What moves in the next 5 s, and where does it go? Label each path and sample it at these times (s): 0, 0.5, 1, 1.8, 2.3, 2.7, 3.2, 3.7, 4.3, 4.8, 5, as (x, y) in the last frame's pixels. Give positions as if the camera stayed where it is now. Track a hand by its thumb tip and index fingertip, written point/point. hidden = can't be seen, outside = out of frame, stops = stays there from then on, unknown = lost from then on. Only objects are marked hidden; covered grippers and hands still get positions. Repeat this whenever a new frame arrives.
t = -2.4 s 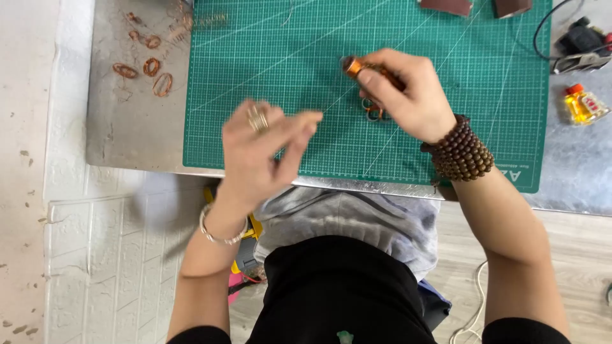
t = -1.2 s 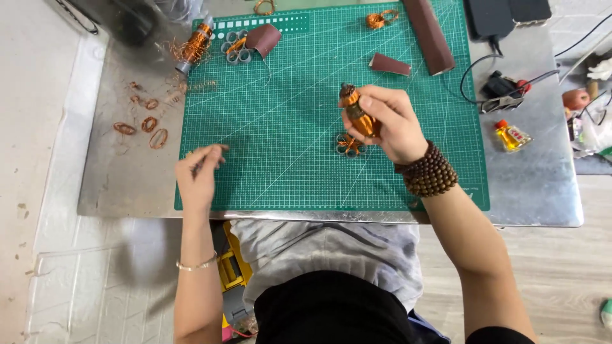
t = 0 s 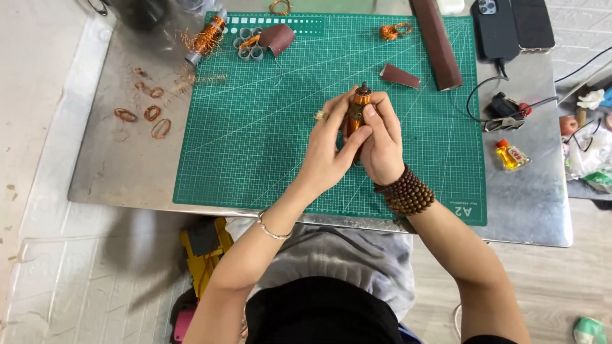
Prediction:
copper-wound motor armature: (357, 118) (350, 120) (326, 118) (314, 120) (310, 119) (305, 115) (305, 112) (302, 115) (310, 119) (310, 125) (310, 126)
left hand: (368, 129)/(355, 86) (351, 118)/(354, 100) (322, 104)/(337, 101) (318, 109)/(322, 101) (311, 107)/(327, 94) (321, 113)/(311, 97) (311, 107)/(306, 84) (298, 103)/(315, 97) (308, 110)/(320, 109) stops
right hand: (371, 106)/(357, 106) (361, 107)/(363, 83) (348, 107)/(341, 105) (326, 115)/(328, 102) (331, 115)/(330, 117) (343, 112)/(342, 115) (358, 105)/(360, 108) (359, 107)/(359, 111) (326, 112)/(327, 117) (328, 110)/(333, 116) (325, 112)/(328, 115)

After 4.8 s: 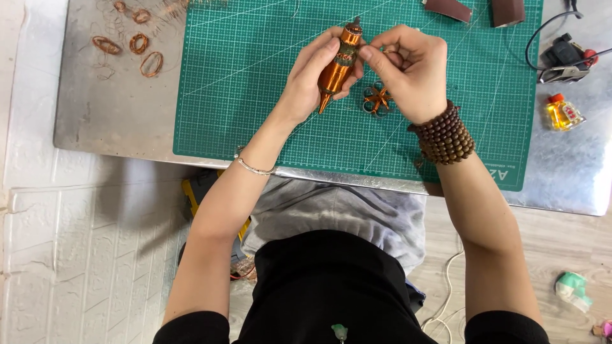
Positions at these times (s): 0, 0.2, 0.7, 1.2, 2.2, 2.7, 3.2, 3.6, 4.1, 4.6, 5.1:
copper-wound motor armature: (339, 66) (340, 67) (338, 73) (342, 70) (341, 73) (339, 79) (338, 78) (339, 84) (354, 91) (355, 94) (346, 71)
left hand: (338, 43)/(359, 51) (341, 43)/(354, 48) (342, 49)/(350, 55) (348, 46)/(362, 55) (351, 56)/(353, 66) (349, 57)/(353, 63) (348, 55)/(349, 65) (359, 67)/(348, 69) (369, 99)/(359, 89) (369, 101)/(358, 85) (369, 77)/(366, 60)
right hand: (361, 46)/(367, 55) (360, 49)/(362, 53) (357, 55)/(362, 59) (353, 53)/(363, 62) (361, 60)/(363, 67) (363, 62)/(367, 68) (359, 63)/(363, 66) (360, 65)/(362, 69) (370, 80)/(366, 85) (361, 75)/(365, 79) (368, 64)/(372, 76)

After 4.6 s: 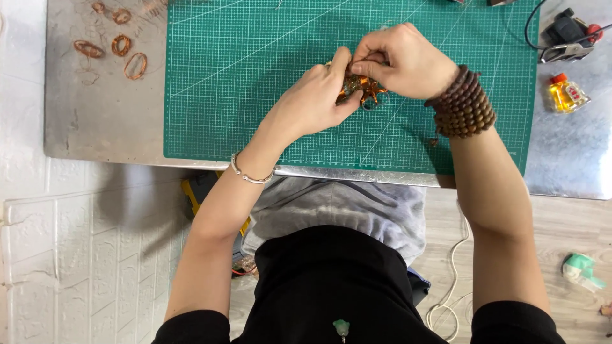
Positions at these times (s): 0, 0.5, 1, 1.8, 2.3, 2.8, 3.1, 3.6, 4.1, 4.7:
copper-wound motor armature: (346, 87) (334, 64) (336, 69) (332, 86) (328, 80) (327, 78) (328, 79) (332, 68) (330, 73) (330, 81)
left hand: (361, 93)/(349, 77) (358, 69)/(354, 51) (337, 46)/(355, 51) (346, 62)/(349, 66) (340, 52)/(343, 58) (339, 49)/(343, 54) (339, 49)/(344, 57) (334, 44)/(361, 48) (339, 46)/(351, 51) (348, 60)/(357, 54)
right hand: (351, 67)/(356, 70) (357, 55)/(362, 67) (354, 52)/(357, 63) (356, 56)/(361, 62) (359, 56)/(359, 61) (359, 61)/(363, 68) (351, 62)/(352, 68) (359, 63)/(357, 64) (360, 55)/(359, 61) (354, 55)/(355, 63)

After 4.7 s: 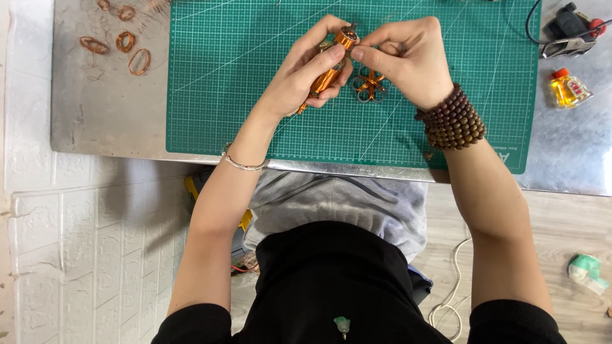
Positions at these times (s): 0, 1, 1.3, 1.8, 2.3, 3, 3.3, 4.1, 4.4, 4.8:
copper-wound motor armature: (328, 73) (333, 85) (342, 89) (336, 68) (332, 50) (334, 66) (339, 86) (335, 55) (332, 54) (332, 65)
left hand: (345, 51)/(354, 45) (346, 67)/(342, 61) (353, 91)/(347, 88) (354, 69)/(350, 58) (347, 50)/(346, 29) (340, 48)/(352, 40) (346, 79)/(356, 60) (352, 59)/(344, 41) (349, 53)/(341, 40) (341, 51)/(340, 44)
right hand: (352, 47)/(353, 56) (357, 55)/(353, 58) (351, 71)/(348, 70) (353, 58)/(356, 59) (357, 44)/(361, 55) (358, 42)/(364, 52) (361, 58)/(357, 63) (360, 52)/(369, 63) (357, 48)/(365, 60) (358, 45)/(367, 59)

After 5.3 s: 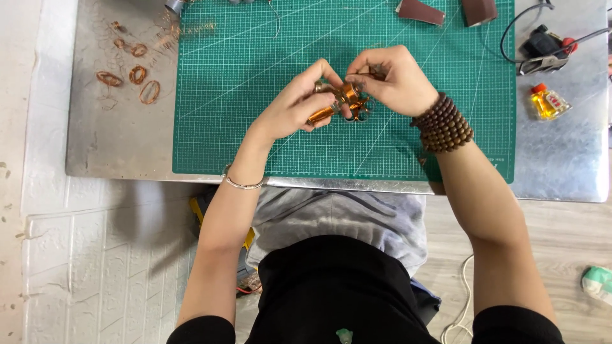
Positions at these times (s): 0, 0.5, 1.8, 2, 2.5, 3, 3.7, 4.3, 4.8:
copper-wound motor armature: (328, 108) (332, 98) (325, 86) (325, 95) (332, 102) (326, 79) (320, 74) (323, 81) (328, 84)
left hand: (336, 97)/(337, 94) (342, 102)/(336, 93) (327, 73)/(331, 66) (329, 77)/(335, 75) (348, 105)/(343, 82) (340, 82)/(331, 57) (333, 73)/(326, 50) (338, 82)/(336, 58) (328, 71)/(342, 59)

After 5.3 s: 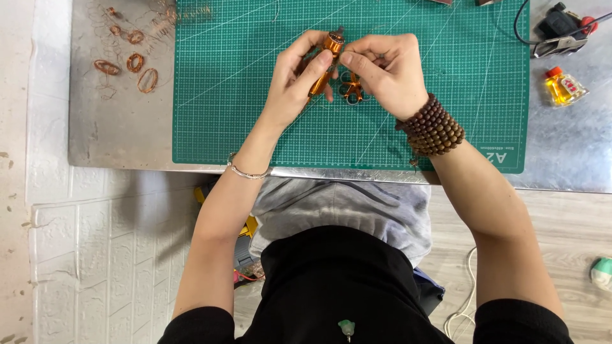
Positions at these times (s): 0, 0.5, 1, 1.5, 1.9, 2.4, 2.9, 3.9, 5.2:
copper-wound motor armature: (321, 71) (319, 76) (319, 78) (322, 72) (320, 77) (321, 74) (320, 76) (318, 73) (308, 68)
left hand: (332, 56)/(340, 49) (328, 56)/(349, 36) (330, 58)/(347, 36) (326, 52)/(341, 30) (331, 58)/(345, 34) (326, 52)/(338, 26) (327, 56)/(340, 27) (319, 51)/(338, 26) (308, 41)/(326, 15)
right hand: (341, 53)/(340, 66) (341, 53)/(344, 66) (339, 56)/(342, 68) (337, 59)/(341, 70) (337, 59)/(339, 72) (339, 58)/(343, 71) (339, 58)/(341, 72) (341, 60)/(343, 57) outside/(481, 334)

